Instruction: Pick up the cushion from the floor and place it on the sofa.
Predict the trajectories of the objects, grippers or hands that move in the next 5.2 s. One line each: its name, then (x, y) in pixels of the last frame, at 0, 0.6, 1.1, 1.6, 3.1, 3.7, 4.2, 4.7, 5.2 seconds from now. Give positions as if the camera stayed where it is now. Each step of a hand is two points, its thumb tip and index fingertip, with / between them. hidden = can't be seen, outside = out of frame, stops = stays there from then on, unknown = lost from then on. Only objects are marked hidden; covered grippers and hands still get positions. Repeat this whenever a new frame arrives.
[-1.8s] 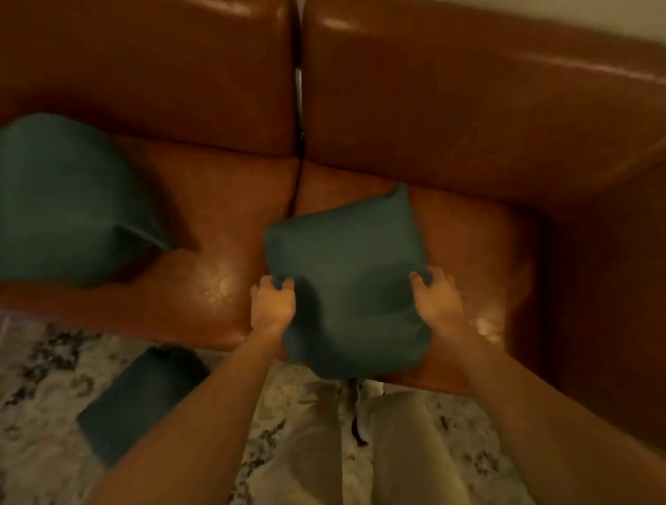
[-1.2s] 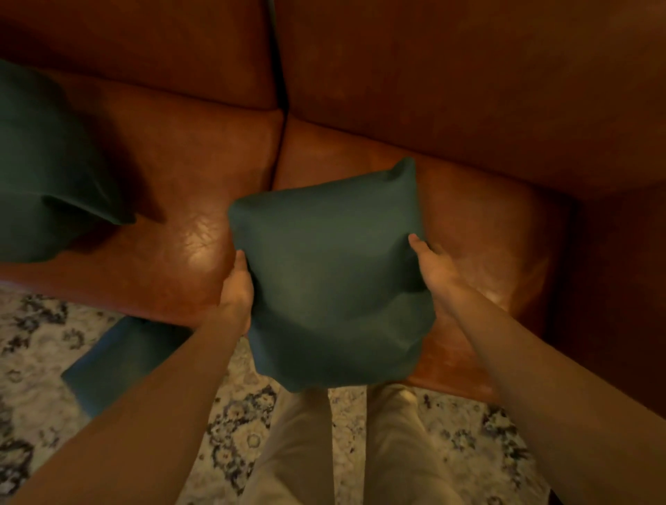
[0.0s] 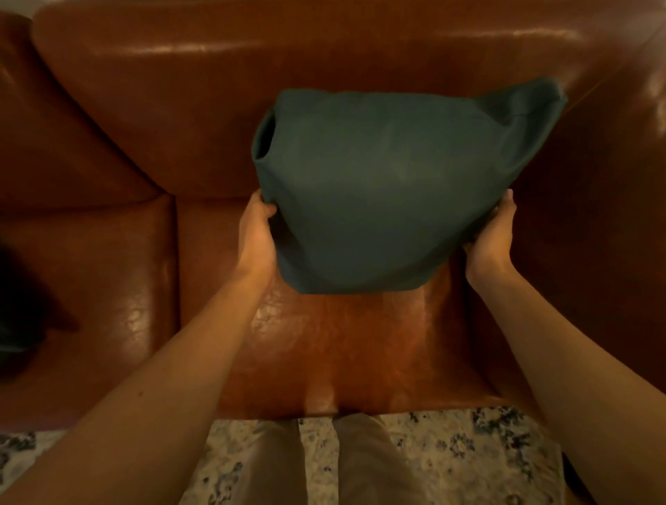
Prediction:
dark green cushion: (91, 476) (91, 476) (91, 476) (91, 476) (119, 476) outside outside (84, 331) (132, 191)
left hand: (274, 211)/(285, 192) (269, 232)/(264, 218) (249, 364)/(263, 362) outside outside outside outside outside outside
right hand: (503, 189)/(486, 189) (499, 221)/(485, 220) (358, 326)/(349, 338) outside (114, 439)/(147, 422) outside outside (161, 350)/(145, 371) (186, 223)/(168, 230)

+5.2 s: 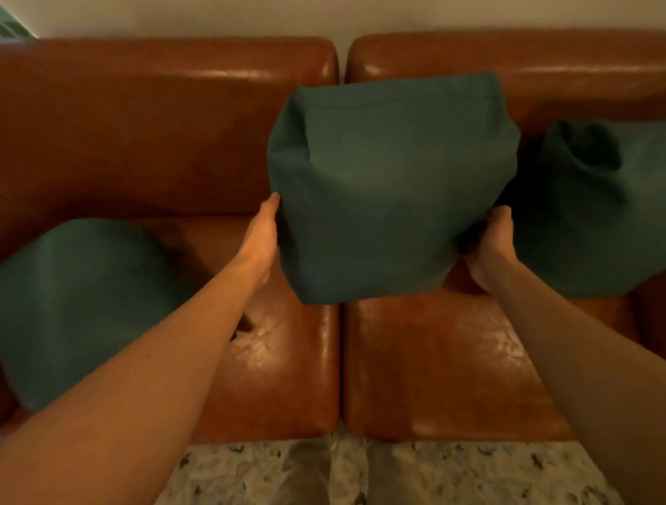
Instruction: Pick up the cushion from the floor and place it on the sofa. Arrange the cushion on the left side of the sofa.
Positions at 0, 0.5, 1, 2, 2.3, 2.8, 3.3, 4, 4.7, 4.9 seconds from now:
dark green cushion: (387, 187) (371, 199) (367, 215) stops
dark green cushion: (83, 300) (83, 300) (83, 300) (83, 300) (89, 312) (73, 315) (36, 236) (67, 211) outside outside
left hand: (279, 194)/(293, 194) (283, 211)/(303, 216) (277, 265)/(283, 269) (28, 400)/(37, 405) outside/(1, 370) outside/(13, 337) outside (16, 222)/(50, 226) (48, 242)/(54, 245) (64, 188)/(73, 196)
right hand: (482, 209)/(466, 214) (456, 218)/(440, 215) (436, 276)/(422, 278) (169, 305)/(173, 302) (140, 256)/(166, 255) (137, 258)/(165, 265) (188, 255)/(179, 247) (208, 236)/(224, 218) (167, 225)/(166, 227) (164, 181)/(167, 181)

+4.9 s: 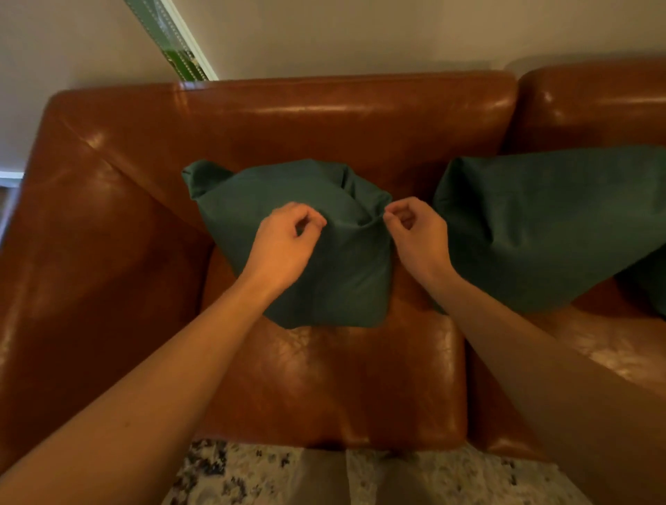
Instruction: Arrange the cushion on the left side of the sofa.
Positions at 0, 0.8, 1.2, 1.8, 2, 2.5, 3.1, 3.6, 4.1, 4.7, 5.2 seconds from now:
dark green cushion: (317, 250) (283, 219) (280, 215) (289, 219) (292, 218) (294, 215) (288, 209) (294, 207) (289, 203) stops
left hand: (319, 220)/(324, 227) (308, 179)/(305, 169) (298, 181)/(295, 172) (333, 185)/(329, 173) (325, 174)/(324, 179) (322, 158)/(321, 173) (340, 187)/(339, 173) (327, 176)/(329, 172) (323, 168)/(320, 185) (330, 176)/(331, 180) (324, 155)/(330, 165)
right hand: (388, 212)/(387, 212) (341, 193)/(345, 181) (351, 180)/(349, 183) (367, 177)/(364, 183) (367, 178)/(365, 183) (347, 207)/(348, 193) (365, 179)/(366, 180) (356, 183)/(360, 176) (366, 178)/(368, 176) (366, 183)/(363, 173) (355, 179)/(361, 167)

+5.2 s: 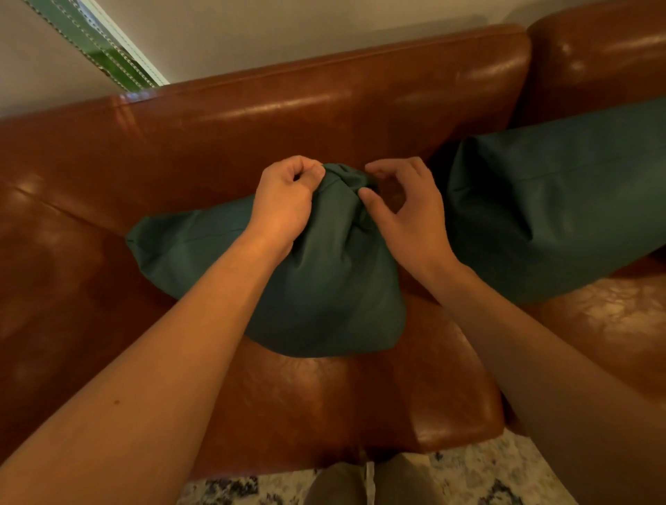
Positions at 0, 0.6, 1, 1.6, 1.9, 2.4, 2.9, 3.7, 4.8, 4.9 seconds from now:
dark green cushion: (307, 269) (308, 270) (317, 279) (303, 267) (299, 268) (296, 271) (301, 267) (293, 275) (292, 290) (293, 291)
left hand: (320, 165)/(331, 178) (337, 170)/(329, 182) (361, 187)/(343, 191) (333, 218)/(339, 214) (323, 225)/(327, 219) (342, 206)/(329, 227) (334, 210)/(334, 191) (265, 251)/(272, 243) (160, 212)/(165, 231) (157, 212)/(166, 235)
right hand: (364, 190)/(368, 173) (365, 160)/(361, 169) (364, 165)/(355, 173) (340, 167)/(354, 199) (333, 165)/(355, 185) (333, 161)/(341, 185) (347, 165)/(367, 182) (249, 190)/(256, 186) (288, 251)/(293, 223) (288, 250)/(294, 221)

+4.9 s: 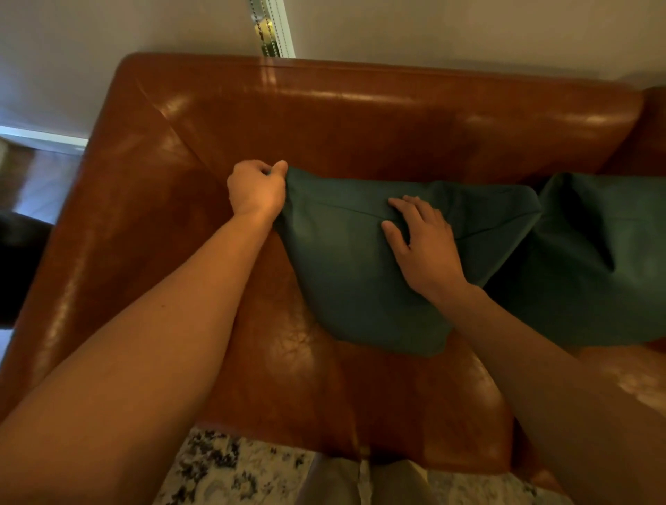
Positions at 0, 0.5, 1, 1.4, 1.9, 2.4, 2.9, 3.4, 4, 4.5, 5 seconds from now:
dark green cushion: (375, 260) (383, 257) (360, 266) (374, 253) (333, 244) (360, 227) (349, 213) (352, 234) (357, 243) (350, 243) (351, 243)
left hand: (280, 158)/(280, 181) (281, 176)/(251, 164) (372, 198)/(356, 190) (305, 176)/(318, 210) (402, 289)/(371, 204) (340, 174)/(322, 159) (245, 153)/(252, 143) (282, 193)/(235, 166) (402, 179)/(402, 183) (405, 185)/(407, 185) (403, 171)/(405, 180)
right hand: (387, 221)/(393, 200) (502, 202)/(483, 227) (476, 226)/(463, 226) (482, 286)/(475, 286) (418, 191)/(410, 207) (496, 236)/(491, 233) (475, 225)/(491, 211) (432, 230)/(452, 211) (417, 236)/(436, 219) (418, 240)/(436, 222) (421, 217)/(444, 204)

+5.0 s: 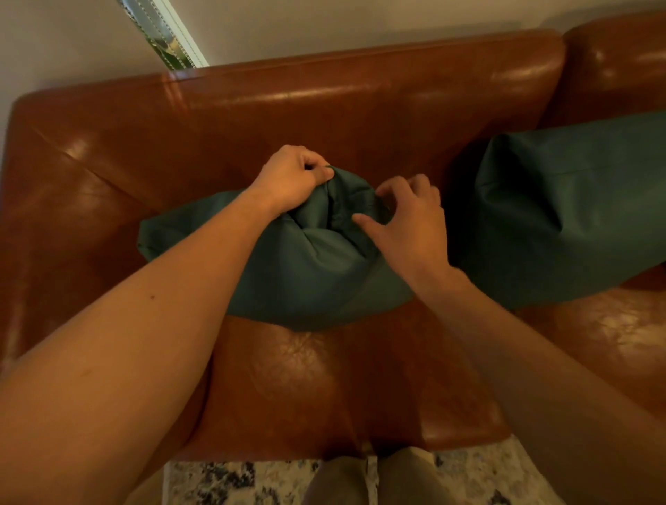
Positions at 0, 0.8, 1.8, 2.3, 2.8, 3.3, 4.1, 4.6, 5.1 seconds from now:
dark green cushion: (293, 255) (296, 251) (296, 253) (297, 248) (296, 248) (299, 251) (299, 249) (298, 239) (294, 241)
left hand: (332, 169)/(335, 178) (301, 174)/(295, 189) (324, 170)/(313, 165) (313, 162)/(318, 177) (312, 161)/(313, 156) (331, 157)/(332, 171) (326, 143)/(333, 162) (349, 206)/(342, 173) (348, 207)/(334, 164)
right hand: (358, 214)/(379, 196) (380, 195)/(384, 199) (349, 165)/(358, 178) (354, 190)/(363, 177) (375, 175)/(374, 178) (374, 170)/(370, 170) (366, 173)/(365, 172) (356, 150)/(368, 147) (386, 118)/(399, 137)

